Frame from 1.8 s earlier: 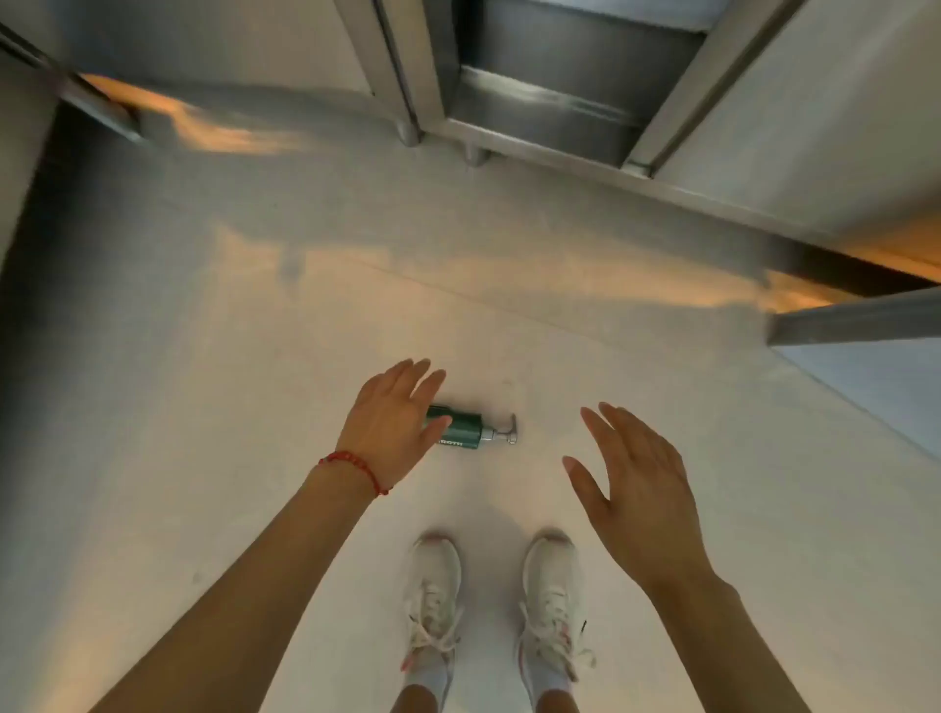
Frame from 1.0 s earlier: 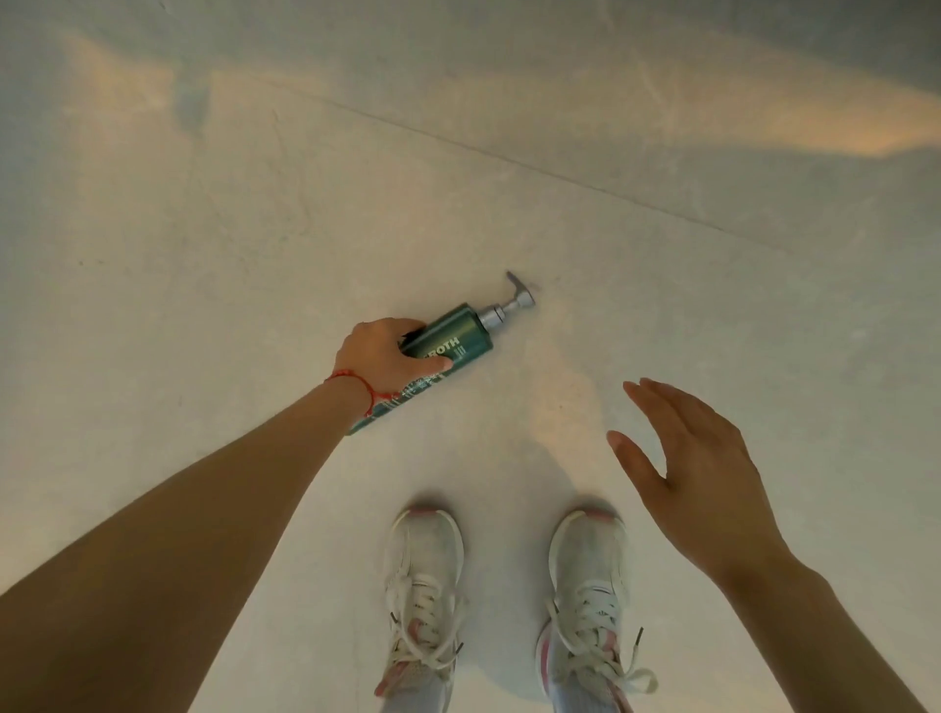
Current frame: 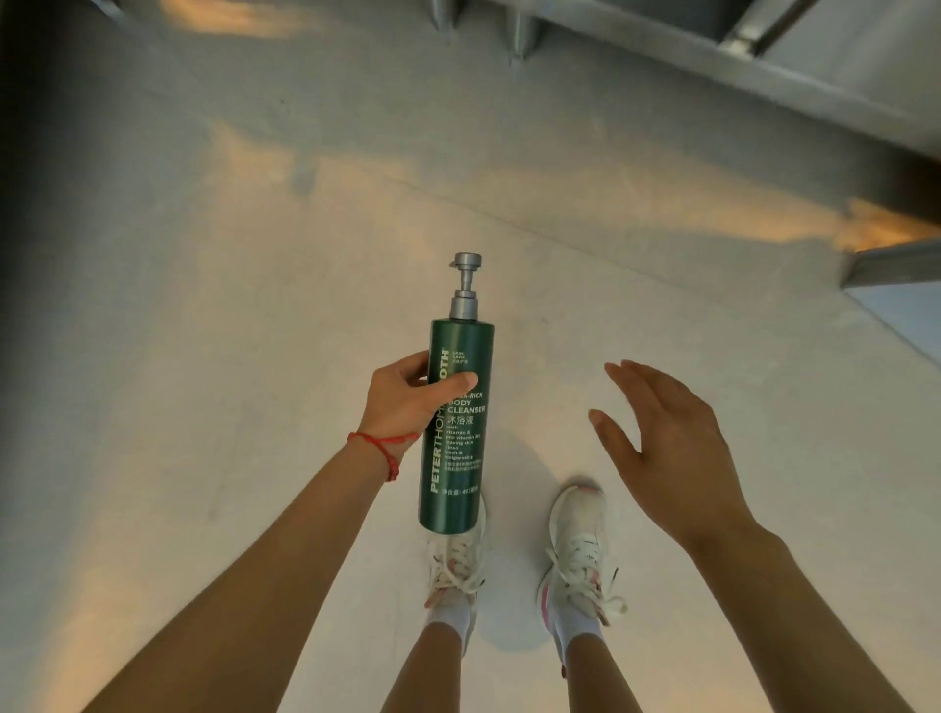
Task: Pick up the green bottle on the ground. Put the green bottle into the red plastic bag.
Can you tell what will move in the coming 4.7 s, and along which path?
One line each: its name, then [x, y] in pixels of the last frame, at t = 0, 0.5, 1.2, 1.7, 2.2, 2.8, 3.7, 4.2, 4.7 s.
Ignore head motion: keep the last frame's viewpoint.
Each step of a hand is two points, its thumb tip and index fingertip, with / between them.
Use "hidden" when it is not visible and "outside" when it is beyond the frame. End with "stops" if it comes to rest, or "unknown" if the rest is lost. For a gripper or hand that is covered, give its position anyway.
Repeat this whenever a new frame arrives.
green pump bottle of body cleanser: [457, 415] hidden hidden hidden hidden hidden outside outside outside

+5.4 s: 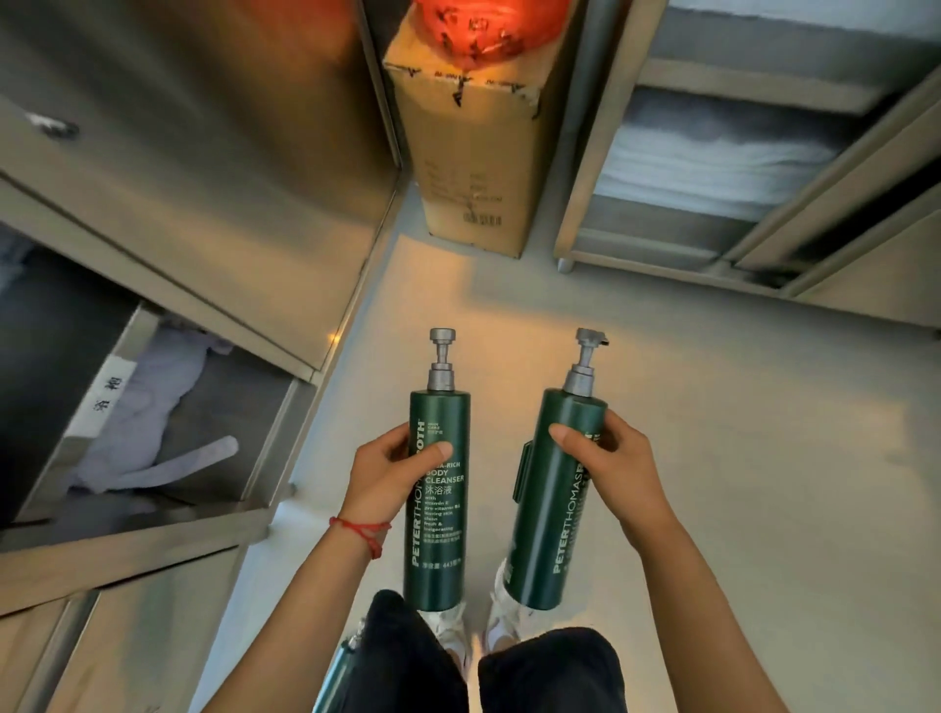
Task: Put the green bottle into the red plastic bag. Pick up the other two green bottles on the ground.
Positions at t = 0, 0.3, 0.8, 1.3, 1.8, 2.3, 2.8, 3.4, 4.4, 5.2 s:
green pump bottle of body cleanser: [437, 490] [410, 453] [289, 150] outside outside outside outside outside stops
green pump bottle: [556, 490] [562, 459] [460, 135] outside outside outside outside outside outside outside
left hand: [450, 450]/[445, 431] [420, 404]/[413, 378] [295, 83]/[280, 46] outside outside outside outside outside outside outside
right hand: [549, 430]/[559, 416] [553, 385]/[567, 364] [444, 36]/[470, 13] outside outside outside outside outside outside outside

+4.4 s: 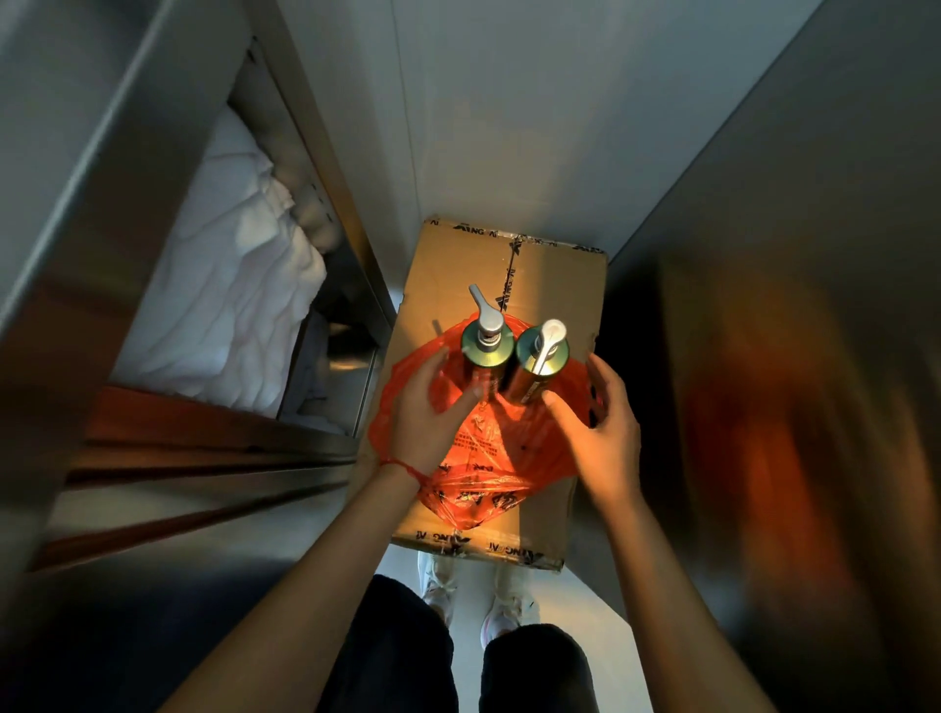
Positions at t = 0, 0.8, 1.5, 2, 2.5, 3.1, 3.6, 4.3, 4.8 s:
left hand: [480, 389]/[454, 347] [423, 639]/[381, 572] outside outside unknown
right hand: [546, 395]/[586, 352] [536, 605]/[543, 523] outside outside unknown

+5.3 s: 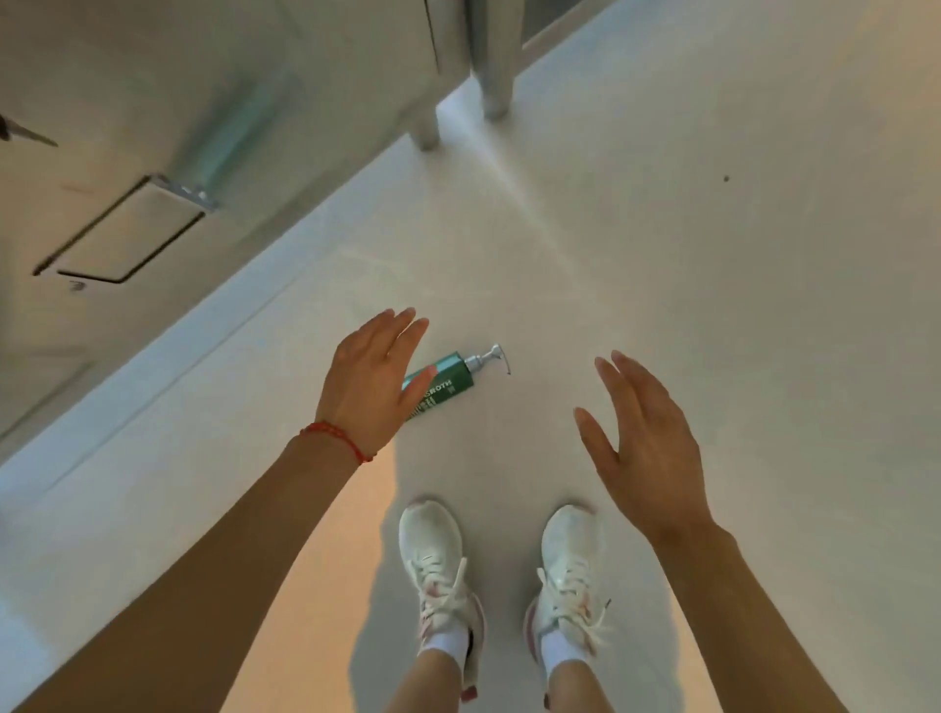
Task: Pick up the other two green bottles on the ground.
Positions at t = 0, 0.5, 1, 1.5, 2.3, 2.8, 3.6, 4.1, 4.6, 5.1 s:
green pump bottle of hand wash: [425, 388] [422, 390] [407, 451] [74, 683] outside outside outside outside outside hidden
green pump bottle: [173, 616] [173, 616] [173, 616] [173, 616] [173, 616] [173, 616] [173, 616] [153, 643] outside hidden
left hand: [429, 366]/[415, 325] [457, 397]/[445, 367] [420, 405]/[416, 401] [109, 525]/[58, 490] outside outside outside outside outside unknown
right hand: [581, 410]/[602, 365] [551, 446]/[564, 416] [525, 436]/[539, 396] [258, 511]/[310, 340] outside outside [178, 634]/[213, 641] [151, 628]/[179, 615] outside unknown

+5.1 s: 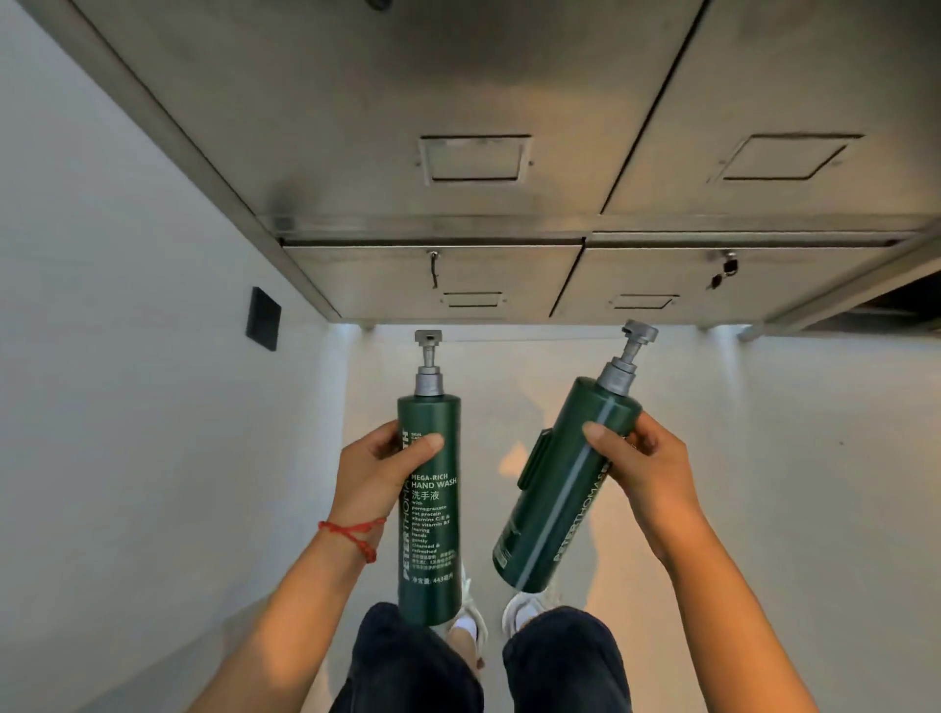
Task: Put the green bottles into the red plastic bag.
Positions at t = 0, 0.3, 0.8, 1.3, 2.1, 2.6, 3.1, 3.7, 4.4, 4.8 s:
green pump bottle of hand wash: [429, 498] [754, 549] outside hidden hidden hidden hidden outside outside outside
green pump bottle: [569, 476] [833, 559] outside hidden hidden hidden outside outside outside outside
left hand: [440, 442]/[437, 428] [622, 419]/[627, 403] outside outside outside outside outside outside outside outside
right hand: [575, 432]/[584, 410] [847, 490]/[839, 462] outside unknown

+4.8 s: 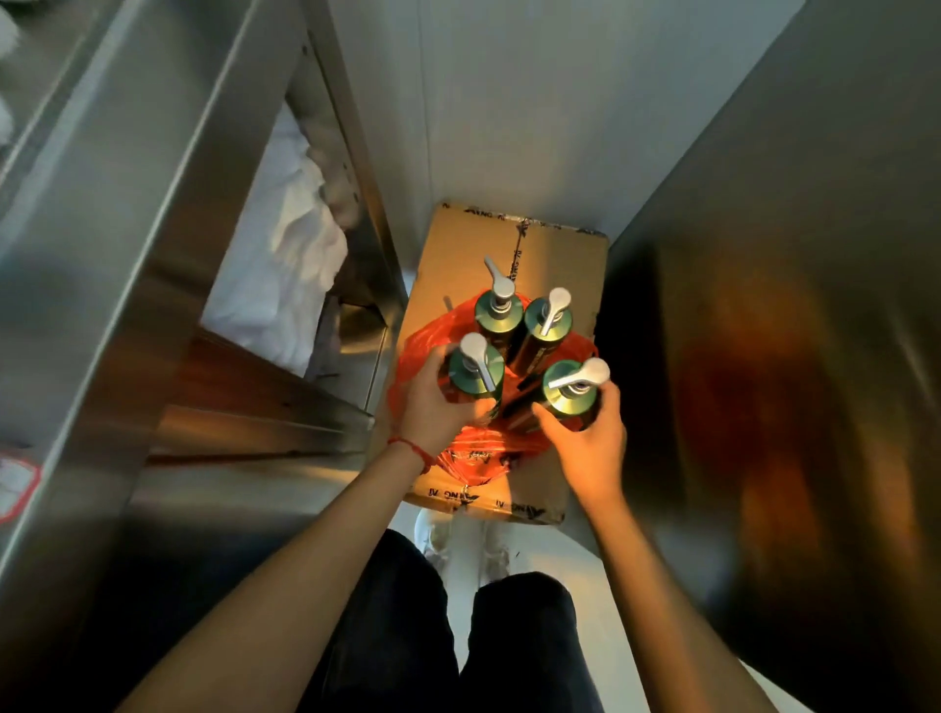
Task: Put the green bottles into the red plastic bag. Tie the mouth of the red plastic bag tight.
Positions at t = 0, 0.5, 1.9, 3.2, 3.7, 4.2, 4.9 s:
green pump bottle of hand wash: [475, 378] [499, 386] stops
red plastic bag: [493, 404] [493, 404] [493, 404] [495, 384] [533, 360] [529, 378] [536, 371]
left hand: [494, 404]/[470, 349] [508, 415]/[489, 364] [404, 371]/[392, 353] [404, 334]/[403, 330] [429, 268]/[440, 266] [542, 291]/[549, 271] [569, 276]/[580, 262]
right hand: [532, 409]/[576, 373] [519, 412]/[559, 373] [590, 402]/[606, 379] [606, 366]/[603, 363] [690, 295]/[677, 295] [580, 296]/[580, 294] [575, 299]/[564, 295]

